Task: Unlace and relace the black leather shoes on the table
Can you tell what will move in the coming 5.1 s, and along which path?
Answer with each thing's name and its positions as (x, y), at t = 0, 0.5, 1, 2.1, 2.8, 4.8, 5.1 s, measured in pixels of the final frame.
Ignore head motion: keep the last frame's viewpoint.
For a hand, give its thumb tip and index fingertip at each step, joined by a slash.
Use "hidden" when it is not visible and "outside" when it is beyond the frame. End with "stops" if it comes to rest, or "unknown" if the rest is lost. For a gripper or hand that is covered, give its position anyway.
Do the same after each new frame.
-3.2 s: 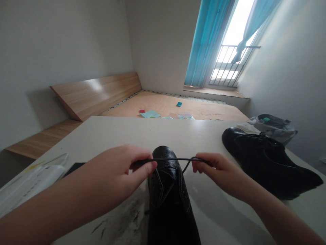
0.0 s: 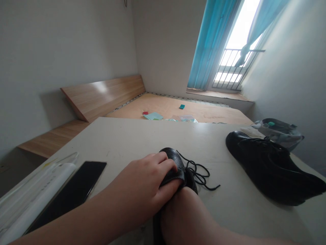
black leather shoe: (176, 182) (177, 181) (172, 194) hidden hidden hidden hidden
black insole: hidden hidden (202, 238) (180, 196) (175, 190) (177, 202) (178, 202)
left hand: (178, 179)/(176, 179) (177, 177)/(176, 178) (176, 183)/(185, 176) (172, 213)/(168, 216) (156, 213)/(170, 222) (148, 205)/(181, 175) (146, 207)/(179, 183)

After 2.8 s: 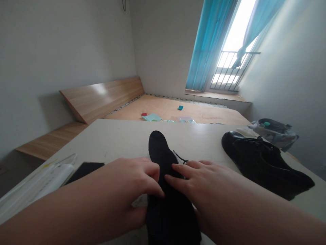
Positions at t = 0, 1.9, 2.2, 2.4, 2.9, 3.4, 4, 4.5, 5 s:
black shoelace: (182, 159) (182, 159) (182, 159) (182, 159) (192, 168) (191, 171) (184, 168) (167, 164) (155, 209)
black insole: (169, 187) (170, 198) (171, 198) (173, 197) (173, 195) (173, 196) (172, 196) (171, 197) (170, 198)
left hand: (150, 208)/(163, 216) (143, 201)/(175, 173) (141, 202)/(173, 181) (142, 199)/(171, 182) (140, 199)/(170, 186) (142, 198)/(170, 187) (147, 199)/(165, 197) (143, 201)/(163, 198) (143, 200)/(170, 193)

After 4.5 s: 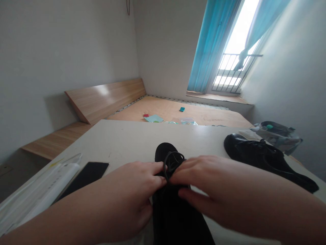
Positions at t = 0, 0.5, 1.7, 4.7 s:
black leather shoe: hidden hidden (191, 202) (119, 125)
black shoelace: (174, 165) (167, 205) (203, 187) hidden
black insole: hidden hidden (189, 170) (115, 111)
black leather shoe: (265, 158) (265, 158) (265, 158) (175, 192)
left hand: (148, 200)/(168, 198) (149, 199)/(175, 193) (162, 182)/(174, 184) (165, 203)/(172, 186)
right hand: (181, 190)/(174, 198) (177, 196)/(171, 208) (208, 212)/(218, 186) (190, 213)/(189, 208)

